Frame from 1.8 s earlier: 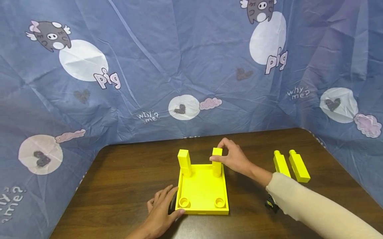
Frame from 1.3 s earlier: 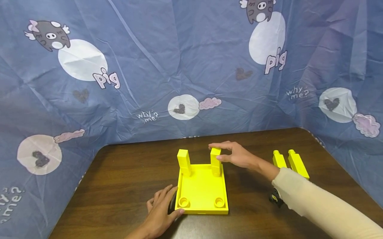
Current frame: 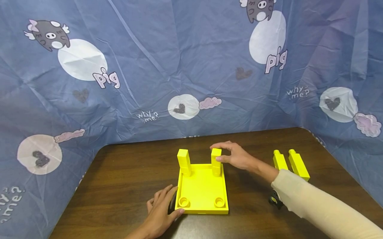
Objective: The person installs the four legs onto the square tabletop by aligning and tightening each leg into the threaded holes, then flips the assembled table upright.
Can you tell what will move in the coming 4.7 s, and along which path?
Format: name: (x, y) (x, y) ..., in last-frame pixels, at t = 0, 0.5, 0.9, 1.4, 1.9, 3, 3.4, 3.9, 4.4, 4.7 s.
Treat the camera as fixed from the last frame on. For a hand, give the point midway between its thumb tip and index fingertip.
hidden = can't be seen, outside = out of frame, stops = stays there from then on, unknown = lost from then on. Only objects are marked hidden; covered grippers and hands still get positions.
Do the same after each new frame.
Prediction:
right hand: (210, 151) (212, 153) (210, 148) (211, 150) (211, 150) (226, 149) (236, 153) (251, 158) (263, 161) (269, 162)

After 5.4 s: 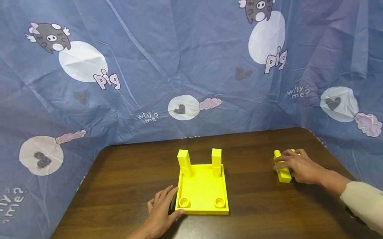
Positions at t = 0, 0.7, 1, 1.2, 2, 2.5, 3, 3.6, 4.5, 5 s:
yellow square table leg: (282, 167) (282, 167) (281, 167) (280, 169) (269, 168) (262, 170) (254, 171) (245, 173) (227, 187) (222, 192)
right hand: (276, 168) (276, 170) (275, 170) (270, 169) (257, 167) (252, 167) (247, 168) (240, 168) (227, 177) (222, 179)

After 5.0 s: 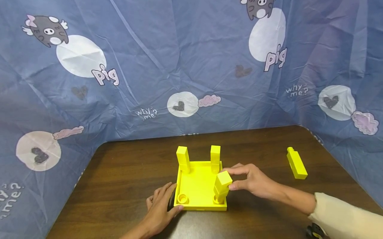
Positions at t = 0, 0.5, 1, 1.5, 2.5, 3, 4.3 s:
right hand: (221, 176) (219, 178) (217, 180) (212, 177) (211, 178) (214, 181) (214, 180)

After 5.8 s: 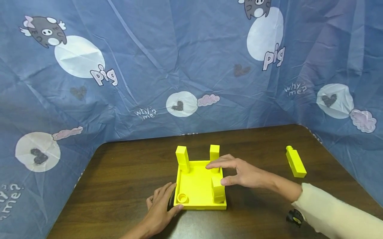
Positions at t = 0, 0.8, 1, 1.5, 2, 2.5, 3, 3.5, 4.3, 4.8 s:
right hand: (210, 173) (212, 178) (211, 179) (211, 180) (211, 180) (214, 175) (224, 175) (240, 175) (257, 167) (270, 161)

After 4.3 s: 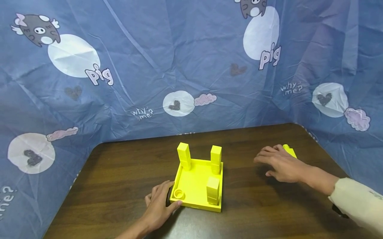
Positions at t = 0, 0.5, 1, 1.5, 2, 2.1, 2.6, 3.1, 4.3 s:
yellow square table leg: (290, 153) (290, 153) (290, 153) (291, 160) (291, 160) (292, 160) (292, 159) (286, 160) (264, 158)
right hand: (254, 166) (266, 160) (282, 157) (284, 163) (285, 163) (286, 164) (286, 167) (279, 162) (256, 158)

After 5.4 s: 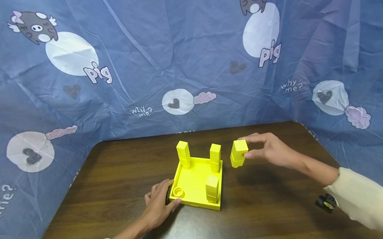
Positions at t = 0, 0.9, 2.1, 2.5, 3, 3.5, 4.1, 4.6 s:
yellow square table leg: (239, 153) (211, 157) (178, 177) (174, 179) stops
right hand: (236, 147) (209, 151) (177, 168) (172, 171) stops

